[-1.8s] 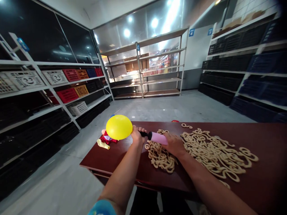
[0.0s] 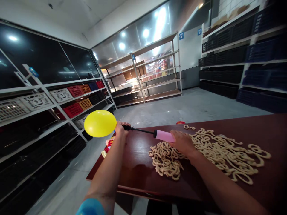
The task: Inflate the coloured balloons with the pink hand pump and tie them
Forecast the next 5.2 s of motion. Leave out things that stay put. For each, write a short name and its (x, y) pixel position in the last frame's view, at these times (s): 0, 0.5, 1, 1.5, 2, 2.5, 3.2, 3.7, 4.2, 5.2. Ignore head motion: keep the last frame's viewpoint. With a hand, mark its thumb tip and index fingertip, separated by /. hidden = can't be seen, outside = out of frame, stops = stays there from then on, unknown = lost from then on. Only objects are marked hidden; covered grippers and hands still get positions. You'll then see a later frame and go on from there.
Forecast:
bright yellow balloon: (100, 124) (122, 125) (116, 121) (108, 113) (122, 121) (115, 127) (129, 127) (176, 129) (162, 126) (134, 129)
pink hand pump: (161, 136) (163, 136) (169, 133) (169, 131) (166, 134) (165, 137) (215, 152) (212, 154) stops
left hand: (123, 121)/(122, 125) (142, 124)/(142, 129) (135, 117)/(137, 122) (133, 114)/(132, 118) (144, 119)/(145, 124) (137, 123)/(137, 128) (149, 136)/(149, 141) (179, 159)/(176, 160) (156, 149)/(159, 157) (138, 142)/(139, 144)
right hand: (171, 140)/(171, 134) (170, 142)/(170, 137) (174, 138)/(175, 134) (173, 137)/(175, 133) (171, 140)/(173, 135) (172, 142)/(172, 136) (190, 148)/(189, 140) (169, 156)/(164, 150) (158, 149)/(155, 151) (154, 138)/(155, 140)

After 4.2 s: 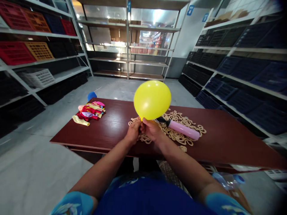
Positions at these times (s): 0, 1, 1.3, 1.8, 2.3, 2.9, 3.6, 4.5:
bright yellow balloon: (152, 100) (119, 98) (126, 95) (133, 96) (118, 99) (129, 96) (123, 97) (120, 98)
beige string piece: hidden (137, 115) (132, 117) (132, 118) (131, 116) (126, 120) (114, 120) (122, 118)
left hand: (140, 119)/(141, 126) (120, 112)/(122, 113) (126, 112)/(129, 114) (132, 116)/(133, 118) (120, 114)/(121, 117) (123, 113)/(125, 117) (122, 118)/(122, 121) (122, 114)/(120, 116)
right hand: (142, 119)/(139, 121) (139, 110)/(139, 112) (134, 116)/(134, 117) (133, 117)/(132, 117) (141, 117)/(141, 117) (123, 124)/(122, 121) (103, 112)/(106, 115) unknown

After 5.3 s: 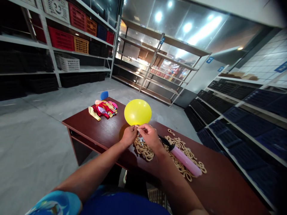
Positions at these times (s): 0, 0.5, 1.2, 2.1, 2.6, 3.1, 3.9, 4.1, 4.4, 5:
bright yellow balloon: (138, 112) (137, 113) (137, 113) (135, 116) (149, 102) (147, 104) hidden hidden hidden hidden
pink hand pump: (180, 156) (180, 156) (180, 156) (180, 156) (180, 156) (180, 156) (180, 156) (180, 156) (185, 158) (155, 150)
pale yellow balloon: hidden hidden hidden hidden hidden hidden (140, 129) (136, 131) (126, 128) (119, 126)
beige string piece: (138, 130) (140, 131) (140, 132) (145, 131) (155, 115) (146, 115) hidden hidden hidden hidden
left hand: (137, 126)/(138, 132) (140, 128)/(139, 135) (141, 127)/(141, 136) (146, 130)/(144, 137) (117, 111)/(118, 110) (114, 107)/(113, 109) (136, 127)/(136, 133) (135, 126)/(145, 133) (135, 125)/(137, 124) (129, 121)/(130, 119)
right hand: (140, 129)/(139, 129) (142, 129)/(142, 130) (142, 129)/(141, 129) (150, 123)/(149, 124) (157, 114)/(158, 115) (147, 125)/(148, 122) (143, 125)/(141, 123) (140, 128)/(137, 127) (166, 143)/(167, 138) (159, 158)/(161, 147)

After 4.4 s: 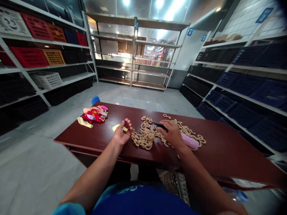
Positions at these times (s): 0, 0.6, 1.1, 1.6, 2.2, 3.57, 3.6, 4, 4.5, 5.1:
pink hand pump: (182, 137) (153, 138) (147, 136) (139, 134) (139, 119) (143, 116) (143, 116) (144, 114) (143, 115) (141, 116)
pale yellow balloon: (117, 127) (111, 127) (109, 127) (109, 128) (106, 113) (113, 92) (113, 93) (91, 72) (100, 79) (104, 87)
left hand: (126, 121)/(127, 120) (120, 120)/(119, 117) (119, 121)/(118, 119) (118, 120)/(118, 120) (111, 101)/(116, 108) (125, 92)/(126, 99) (127, 93)/(128, 100) (109, 74)/(110, 83) (118, 84)/(119, 91) (122, 91)/(123, 99)
right hand: (159, 128)/(159, 124) (156, 144)/(156, 133) (150, 143)/(151, 132) (142, 139)/(143, 130) (142, 124)/(145, 119) (147, 122)/(149, 118) (147, 123)/(149, 118) (149, 121)/(151, 117) (148, 122)/(149, 117) (147, 123)/(148, 118)

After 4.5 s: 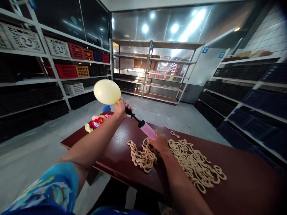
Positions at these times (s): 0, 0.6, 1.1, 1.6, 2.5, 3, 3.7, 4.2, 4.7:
pale yellow balloon: (107, 92) (110, 99) (109, 109) (99, 102) (106, 111) (105, 109) (109, 108) (100, 103) (93, 94)
left hand: (123, 97)/(123, 104) (126, 104)/(126, 111) (126, 111)/(127, 118) (118, 104)/(119, 111) (125, 112)/(125, 119) (125, 111)/(125, 117) (128, 111)/(129, 118) (122, 106)/(122, 112) (118, 100)/(118, 106)

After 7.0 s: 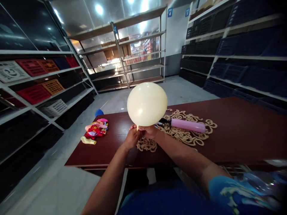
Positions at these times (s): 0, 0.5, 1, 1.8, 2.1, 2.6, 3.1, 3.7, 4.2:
pale yellow balloon: (147, 104) (147, 103) (111, 109) (130, 114) (131, 116) (130, 120) (116, 117) (112, 118) (120, 109)
beige string piece: hidden hidden (138, 134) (138, 130) (133, 131) (123, 122) (120, 133) (125, 137) (128, 138)
left hand: (143, 128)/(140, 137) (137, 125)/(138, 130) (120, 125)/(120, 126) (139, 128)/(141, 133) (132, 129)/(132, 132) (129, 132)/(130, 135) (122, 128)/(120, 133) (121, 126)/(119, 128) (122, 127)/(119, 129)
right hand: (139, 128)/(133, 128) (139, 126)/(137, 128) (140, 134)/(141, 134) (138, 131)/(140, 129) (137, 128)/(139, 127) (115, 106)/(118, 106) (115, 119)/(119, 122) (135, 128)/(133, 127) (127, 130)/(128, 132)

